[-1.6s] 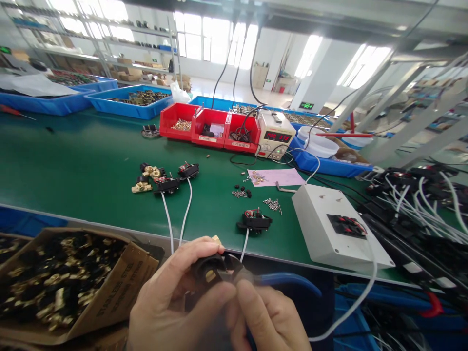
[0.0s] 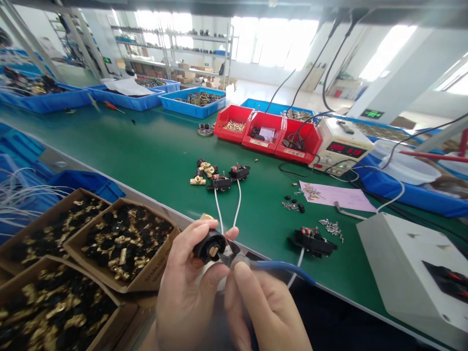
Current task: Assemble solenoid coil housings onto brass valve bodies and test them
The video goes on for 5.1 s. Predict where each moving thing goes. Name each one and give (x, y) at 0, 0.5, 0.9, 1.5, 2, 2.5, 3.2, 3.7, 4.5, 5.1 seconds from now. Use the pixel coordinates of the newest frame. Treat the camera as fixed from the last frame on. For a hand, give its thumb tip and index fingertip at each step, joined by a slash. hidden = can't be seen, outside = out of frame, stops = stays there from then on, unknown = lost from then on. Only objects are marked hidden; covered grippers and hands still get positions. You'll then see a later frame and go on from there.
brass valve body with round black cap: (209, 244) (200, 255) (181, 250) (189, 240) (227, 261) (237, 282) (238, 287) (239, 315) (240, 314) (236, 319)
blue-handled cutting pliers: (257, 266) (248, 258) (236, 217) (184, 192) (189, 195) stops
left hand: (225, 258)/(212, 227) (211, 256)/(204, 237) (193, 245)/(187, 238) (199, 245)/(193, 223) (229, 265)/(239, 256) (211, 256)/(205, 275) (223, 276)/(225, 284) (227, 292)/(226, 314) (222, 292)/(241, 297) (215, 277)/(224, 292)
right hand: (236, 258)/(240, 340) (220, 252)/(225, 312) (213, 218)/(212, 248) (187, 189)/(194, 179) (232, 260)/(215, 249) (252, 273)/(227, 269) (240, 270)/(221, 275) (234, 276)/(230, 318) (238, 271)/(232, 313) (237, 275)/(231, 327)

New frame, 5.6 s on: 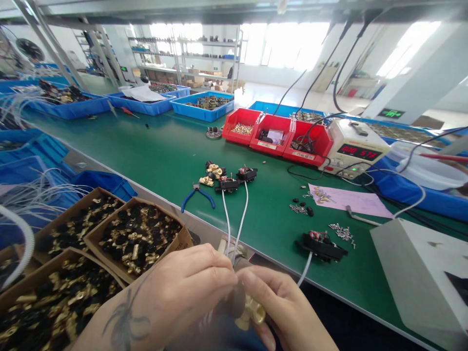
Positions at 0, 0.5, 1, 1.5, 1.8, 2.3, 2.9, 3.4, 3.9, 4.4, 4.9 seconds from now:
brass valve body with round black cap: (243, 306) (240, 310) (241, 301) (258, 280) (271, 292) (272, 290) (319, 312) (373, 345) outside (402, 349) outside
blue-handled cutting pliers: (197, 195) (197, 195) (190, 192) (175, 172) stops
black coil housing with white cable: (322, 247) (322, 247) (322, 247) (322, 247) (322, 247) (322, 247) (322, 247) (322, 247) (330, 251) (332, 259) (353, 267)
left hand: (228, 287)/(246, 291) (220, 263)/(220, 278) (184, 190)/(180, 188) (235, 258)/(240, 268) (242, 274)/(253, 291) (227, 274)/(233, 291) (235, 245)/(229, 254) (378, 336)/(398, 340) (354, 261)/(333, 246) (324, 230)/(343, 239) (345, 238)/(359, 239)
right hand: (243, 266)/(240, 309) (240, 268)/(235, 315) (241, 267)/(231, 303) (266, 264)/(247, 262) (273, 280)/(255, 271) (286, 281)/(260, 271) (343, 322)/(306, 281) outside/(347, 307) outside/(385, 318) outside/(381, 325) outside/(376, 326)

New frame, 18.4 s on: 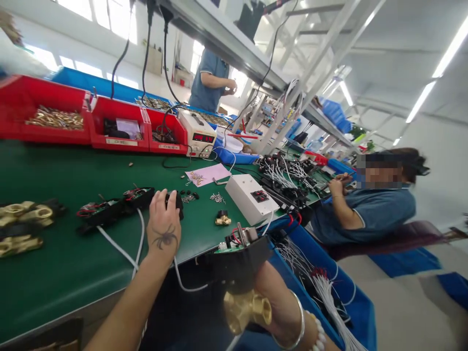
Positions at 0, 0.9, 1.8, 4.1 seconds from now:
blue-handled cutting pliers: hidden hidden outside (243, 211)
assembled black housing with brass valve: (243, 278) (269, 263) (205, 232) (198, 225)
left hand: (175, 207)/(174, 192) (182, 205)/(174, 192) (206, 234)/(201, 214) (210, 240)/(201, 210)
right hand: (253, 264)/(225, 286) (275, 269)/(296, 232) (220, 244)/(205, 221) (239, 220)/(234, 217)

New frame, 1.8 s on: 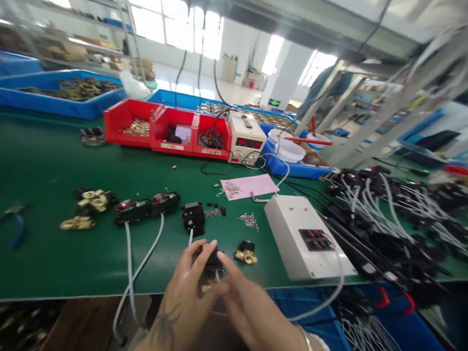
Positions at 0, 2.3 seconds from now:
blue-handled cutting pliers: (12, 222) (267, 264)
assembled black housing with brass valve: (211, 267) (207, 254)
left hand: (214, 269)/(213, 241) (217, 280)/(214, 237)
right hand: (226, 293)/(215, 253) (263, 270)/(257, 262)

